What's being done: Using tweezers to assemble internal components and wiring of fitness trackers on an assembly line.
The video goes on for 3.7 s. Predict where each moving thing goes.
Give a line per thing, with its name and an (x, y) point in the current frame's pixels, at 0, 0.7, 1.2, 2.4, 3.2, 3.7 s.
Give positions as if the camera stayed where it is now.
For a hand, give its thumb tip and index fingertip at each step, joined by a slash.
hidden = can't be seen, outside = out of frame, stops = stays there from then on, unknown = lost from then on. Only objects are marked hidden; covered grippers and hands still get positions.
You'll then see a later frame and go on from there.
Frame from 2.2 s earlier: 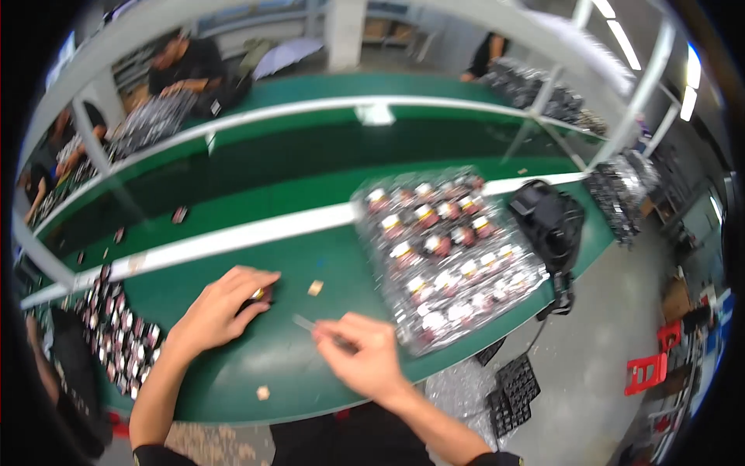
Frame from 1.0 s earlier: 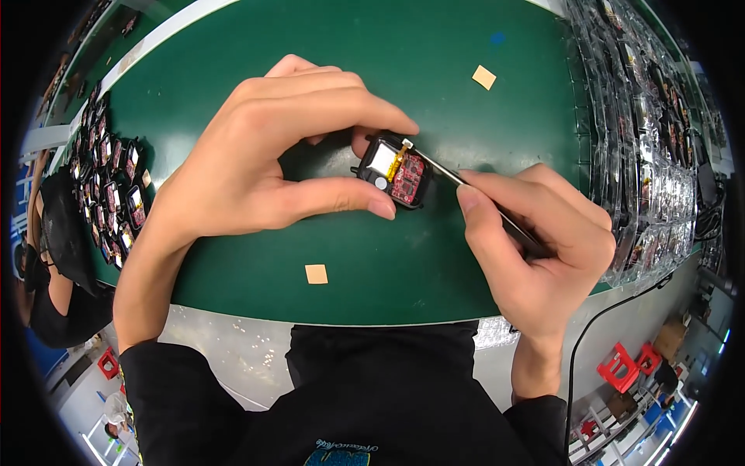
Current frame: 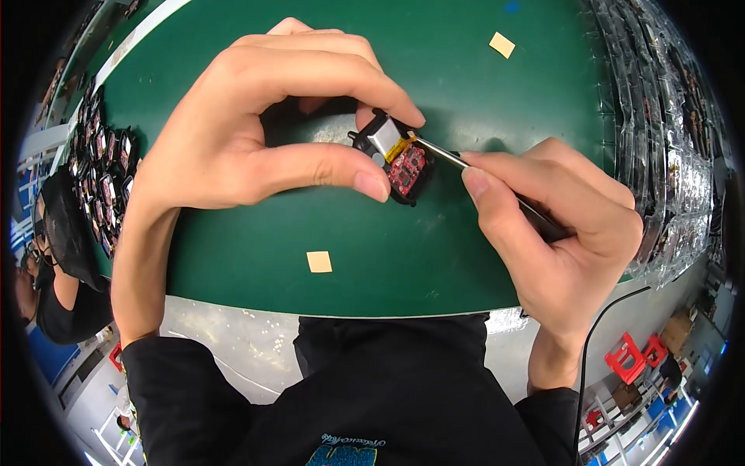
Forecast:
metal tweezers: (487, 184) (487, 187) (487, 189) (486, 193) (471, 187) (480, 195)
left hand: (361, 235)/(396, 120) (363, 221)/(387, 119) (364, 221)/(385, 120) (362, 221)/(383, 123) stops

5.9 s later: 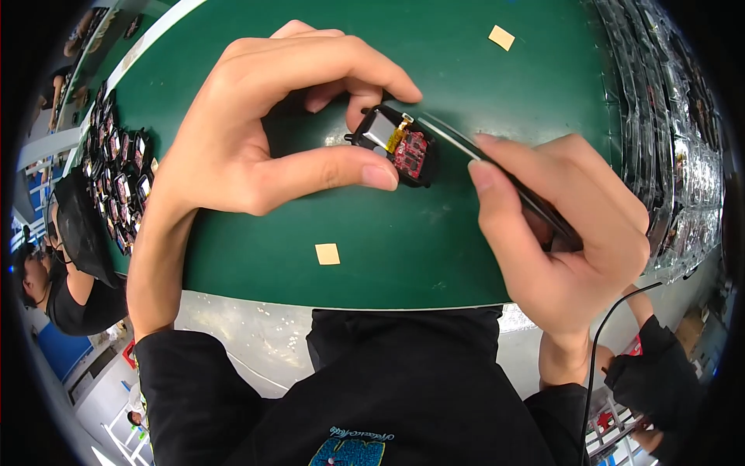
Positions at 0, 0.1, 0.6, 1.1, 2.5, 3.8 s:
metal tweezers: (498, 172) (491, 177) (483, 174) (484, 178) (508, 170) (462, 200)
open black fitness tracker with red circuit board: (393, 144) (393, 144) (390, 145) (387, 150) (393, 172) hidden
left hand: (364, 206)/(394, 96) (363, 206)/(392, 101) (357, 203)/(384, 105) (350, 209)/(379, 110) (360, 151)/(383, 132) unknown
right hand: (490, 169)/(489, 140) (487, 176)/(486, 145) (478, 168)/(474, 141) (477, 177)/(469, 155) (499, 167)/(500, 144) (453, 209)/(445, 185)

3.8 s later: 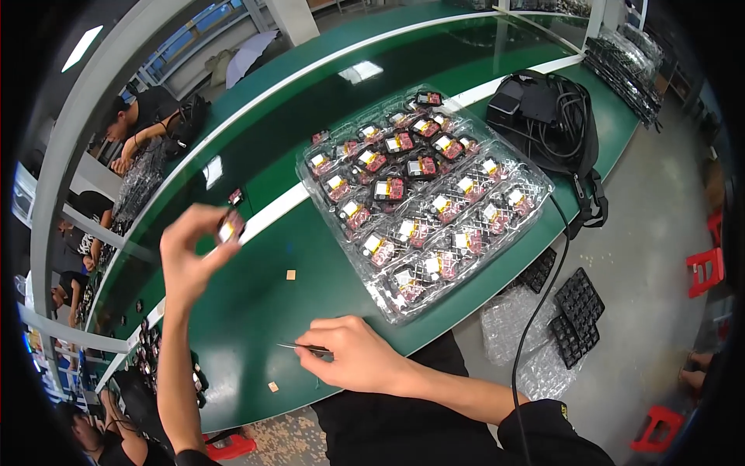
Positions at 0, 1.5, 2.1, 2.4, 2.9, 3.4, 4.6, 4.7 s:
metal tweezers: (307, 347) (327, 335) (322, 331) (322, 329) (326, 327) (322, 327) (326, 333) (328, 334)
open black fitness tracker with red circuit board: (235, 197) (271, 260) (276, 307) (287, 324) (289, 333) (289, 331) (285, 341) (285, 342)
left hand: (241, 249)/(231, 220) (272, 271)/(278, 232) (280, 328)/(269, 291) (291, 346)/(284, 307) (298, 362)/(288, 317) (296, 358)/(285, 316) (292, 371)/(287, 328) (292, 371)/(287, 329)
right hand: (302, 352)/(297, 344) (319, 336)/(315, 329) (321, 332)/(314, 322) (323, 332)/(316, 323) (326, 327)/(317, 320) (327, 327)/(310, 318) (328, 335)/(315, 328) (329, 336)/(315, 330)

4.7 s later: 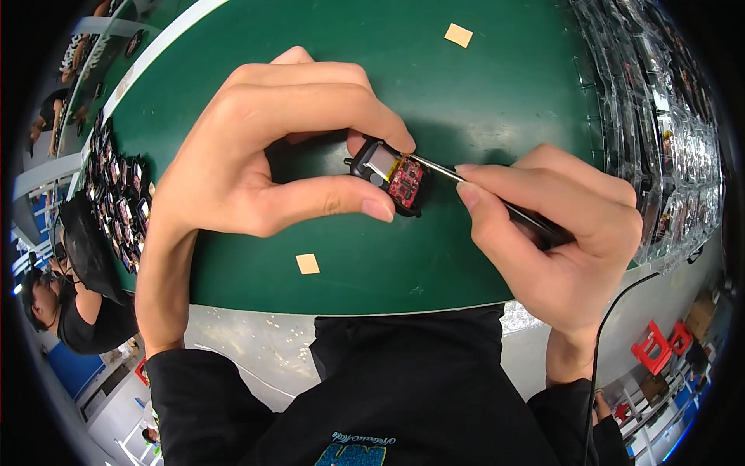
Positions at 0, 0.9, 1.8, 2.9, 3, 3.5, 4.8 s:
metal tweezers: (489, 196) (468, 178) (458, 189) (500, 187) (516, 190) (521, 181) (496, 187)
open black fitness tracker with red circuit board: (390, 176) (662, 54) hidden hidden hidden hidden hidden
open black fitness tracker with red circuit board: hidden hidden outside (394, 20) (414, 79) (422, 149) (409, 162)
right hand: (478, 196)/(469, 175) (462, 171)/(465, 151) (454, 193)/(455, 180) (476, 179)/(485, 153) (492, 182)/(502, 154) (502, 177)/(513, 146) (493, 191)/(487, 157)

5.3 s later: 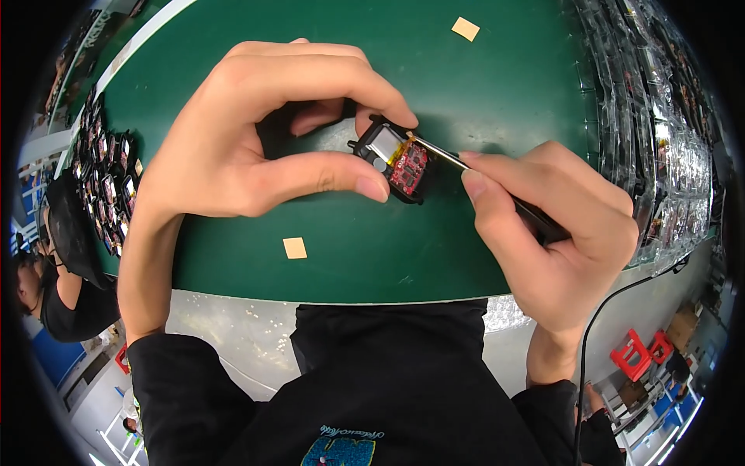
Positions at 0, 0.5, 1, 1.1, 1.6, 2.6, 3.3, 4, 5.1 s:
metal tweezers: (487, 184) (487, 184) (493, 185) (499, 186) (473, 180) (455, 168) (484, 174) (511, 163) (487, 193)
open black fitness tracker with red circuit board: hidden hidden hidden hidden outside outside outside (388, 143) (394, 159)
left hand: (365, 215)/(391, 118) (362, 218)/(389, 128) (350, 210)/(392, 121) (351, 205)/(401, 119) (363, 183)/(401, 105) unknown
right hand: (483, 184)/(474, 159) (480, 186)/(471, 161) (489, 184)/(481, 159) (490, 182)/(484, 157) (473, 183)/(480, 167) (451, 171)/(454, 158) (471, 174)/(470, 151) (501, 157)/(509, 135) (482, 188)/(478, 163)

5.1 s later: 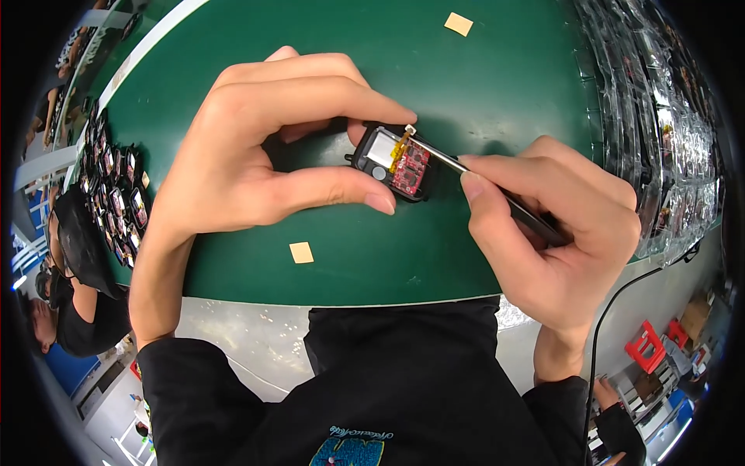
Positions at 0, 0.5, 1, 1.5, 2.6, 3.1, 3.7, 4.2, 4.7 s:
metal tweezers: (487, 189) (486, 183) (479, 179) (480, 187) (501, 172) (470, 165) (463, 168) (466, 173) (508, 166)
open black fitness tracker with red circuit board: (392, 161) (397, 150) (386, 157) (383, 164) (384, 160) (720, 188) hidden hidden hidden
open black fitness tracker with red circuit board: hidden hidden hidden hidden hidden hidden hidden outside (362, 44)
left hand: (364, 226)/(390, 114) (370, 215)/(391, 105) (354, 225)/(381, 115) (353, 228)/(378, 123) (360, 202)/(391, 125) unknown
right hand: (482, 184)/(475, 159) (480, 181)/(474, 149) (481, 182)/(469, 155) (478, 189)/(465, 164) (489, 168)/(493, 151) (466, 165)/(461, 148) (458, 171)/(456, 153) (458, 172)/(456, 146) (495, 160)/(499, 140)

